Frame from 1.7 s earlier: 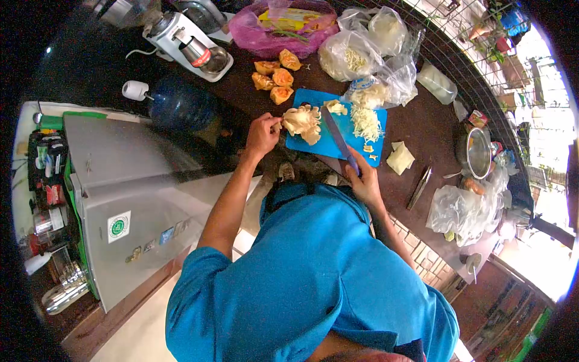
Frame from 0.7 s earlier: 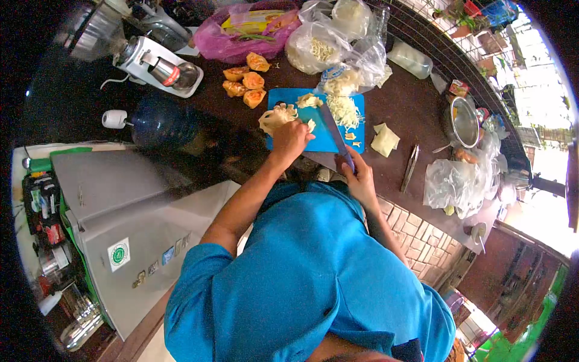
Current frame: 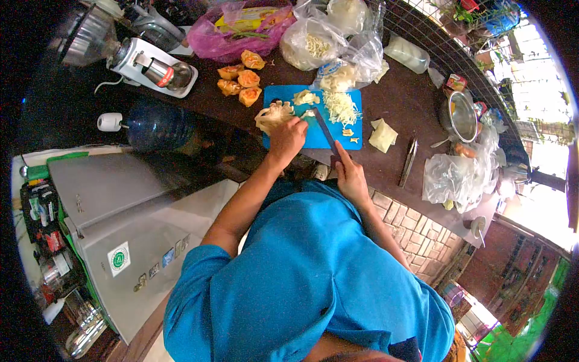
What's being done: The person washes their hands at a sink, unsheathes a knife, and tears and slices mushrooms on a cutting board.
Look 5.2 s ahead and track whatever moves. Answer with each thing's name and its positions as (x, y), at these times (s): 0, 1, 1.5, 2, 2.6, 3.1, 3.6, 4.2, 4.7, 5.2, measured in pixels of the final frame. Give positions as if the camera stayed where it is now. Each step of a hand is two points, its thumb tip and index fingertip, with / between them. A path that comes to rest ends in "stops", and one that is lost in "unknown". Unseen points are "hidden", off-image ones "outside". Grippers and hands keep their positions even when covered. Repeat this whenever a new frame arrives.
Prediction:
purple kitchen knife: (328, 138) (323, 135) (322, 133) (322, 130) (324, 128) (329, 126) (321, 131) stops
left hand: (307, 127)/(304, 125) (307, 127)/(305, 127) (306, 127)/(306, 123) (289, 153)/(294, 148) (306, 131)/(308, 122) (309, 128)/(307, 126) (306, 131)/(303, 131) (306, 129)/(303, 127) (298, 128)/(303, 122) (296, 127)/(302, 123)
right hand: (338, 164)/(337, 142) (336, 164)/(332, 143) (335, 164)/(333, 143) (336, 161)/(335, 139) (338, 158)/(338, 136) (339, 158)/(340, 135) (333, 164)/(332, 140) (337, 164)/(335, 143) (337, 161)/(334, 139) (348, 155)/(336, 135)

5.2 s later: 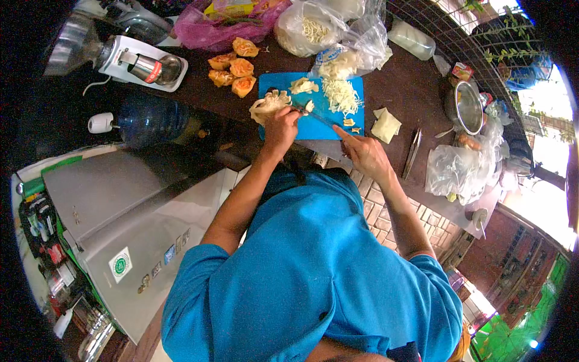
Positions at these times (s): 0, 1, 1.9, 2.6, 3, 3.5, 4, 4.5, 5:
purple kitchen knife: (324, 120) (324, 118) (321, 118) (368, 122) (369, 128) (366, 125) (363, 125) (350, 123) (343, 122)
oyster mushroom cluster: (269, 106) (269, 106) (269, 106) (269, 106) (269, 106) (269, 106) (285, 118) (279, 113) (277, 112)
left hand: (294, 117)/(300, 113) (298, 117)/(299, 114) (297, 122)/(298, 115) (329, 133)/(328, 128) (321, 112)/(317, 102) (302, 88)/(297, 89) (296, 84)/(294, 82) (268, 114)/(261, 102) (258, 111)/(257, 95)
right hand: (350, 147)/(337, 127) (347, 147)/(336, 119) (340, 146)/(333, 123) (370, 152)/(375, 133) (370, 159)/(377, 139) (369, 155)/(376, 135) (367, 154)/(375, 134) (357, 154)/(360, 133) (352, 152)/(355, 130)

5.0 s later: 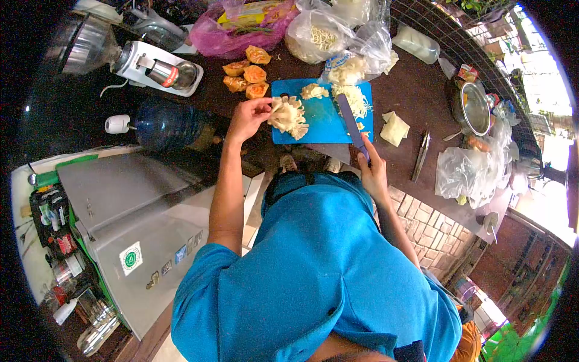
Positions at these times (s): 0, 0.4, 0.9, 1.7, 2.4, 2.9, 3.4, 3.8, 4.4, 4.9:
long-stemmed oyster mushroom piece: hidden hidden hidden hidden (258, 95) (327, 120) (326, 118) (325, 118) (326, 123) (334, 129)
left hand: (271, 115)/(270, 100) (265, 122)/(266, 108) (266, 122)/(271, 118) (275, 116)/(274, 114) (267, 113)/(264, 112) (318, 133)/(319, 131) (313, 130)/(315, 122) (317, 132)/(317, 125) (328, 131)/(329, 128) (334, 125)/(335, 124)

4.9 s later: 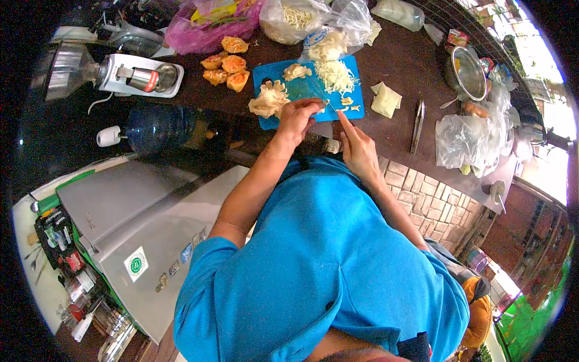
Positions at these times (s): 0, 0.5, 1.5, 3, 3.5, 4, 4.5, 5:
purple kitchen knife: (331, 105) (326, 104) (337, 92) (320, 96) (318, 93) (321, 102) (341, 99) (348, 121)
long-stemmed oyster mushroom piece: (320, 107) (316, 108) (314, 96) (303, 100) (304, 97) (309, 100) (322, 100) (315, 103)
left hand: (320, 103)/(321, 101) (318, 111)/(315, 106) (320, 99)/(318, 92) (305, 103)/(301, 97) (308, 95)/(304, 91) (315, 108)/(310, 101) (313, 101)/(315, 98) (307, 96)/(311, 98)
right hand: (344, 135)/(341, 111) (341, 134)/(338, 113) (354, 133)/(352, 105) (346, 137)/(341, 104) (342, 131)/(336, 101) (338, 128)/(332, 106) (356, 129)/(355, 108) (362, 149)/(359, 123)

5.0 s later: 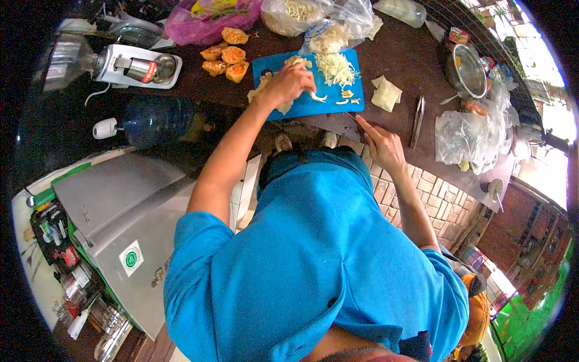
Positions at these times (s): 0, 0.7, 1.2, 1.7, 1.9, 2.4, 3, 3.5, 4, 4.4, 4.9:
purple kitchen knife: (348, 114) (344, 113) (339, 110) (338, 110) (347, 108) (350, 105) (339, 106) (327, 107) (323, 103) stops
long-stemmed oyster mushroom piece: (315, 95) (314, 96) (312, 95) (315, 97) (311, 95) (317, 96) (312, 95) (303, 96) (307, 95) stops
left hand: (307, 88)/(311, 90) (309, 90)/(310, 88) (310, 92)/(310, 90) (308, 91)/(310, 86) (308, 94)/(310, 89) (314, 98)/(316, 92) (319, 93)/(315, 95) (308, 97)/(307, 98) stops
right hand: (362, 142)/(359, 116) (370, 130)/(357, 114) (367, 131)/(350, 111) (362, 134)/(353, 114) (367, 136)/(363, 116) (362, 135)/(364, 113) (350, 132)/(351, 111) (340, 133)/(339, 112) (334, 129)/(334, 109) (339, 129)/(338, 109) (332, 128)/(331, 110)

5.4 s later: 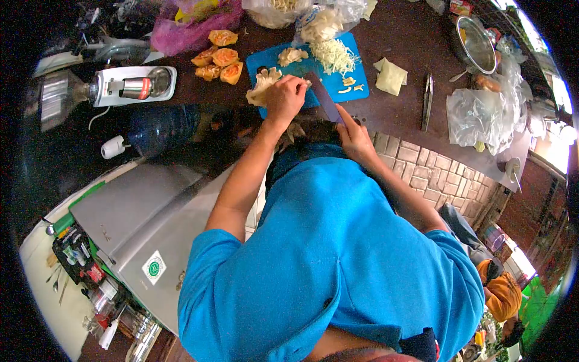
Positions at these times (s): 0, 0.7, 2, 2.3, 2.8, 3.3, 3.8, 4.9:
purple kitchen knife: (327, 101) (329, 99) (330, 100) (329, 98) (347, 90) (352, 85) (337, 95) (349, 90)
thin white mushroom stem: hidden hidden (274, 93) (284, 77) (310, 80) (320, 82) (314, 84) (310, 84)
left hand: (305, 83)/(302, 82) (312, 90)/(306, 84) (275, 91)/(272, 89) (284, 82)/(283, 75) (305, 88)/(301, 86) (312, 90)/(311, 84) (306, 95)/(306, 87) (312, 84)/(308, 70)
right hand: (340, 125)/(339, 105) (348, 124)/(344, 104) (348, 121)/(345, 101) (348, 122)/(344, 102) (360, 120)/(357, 101) (365, 117)/(364, 99) (357, 123)/(354, 101) (365, 120)/(362, 97)

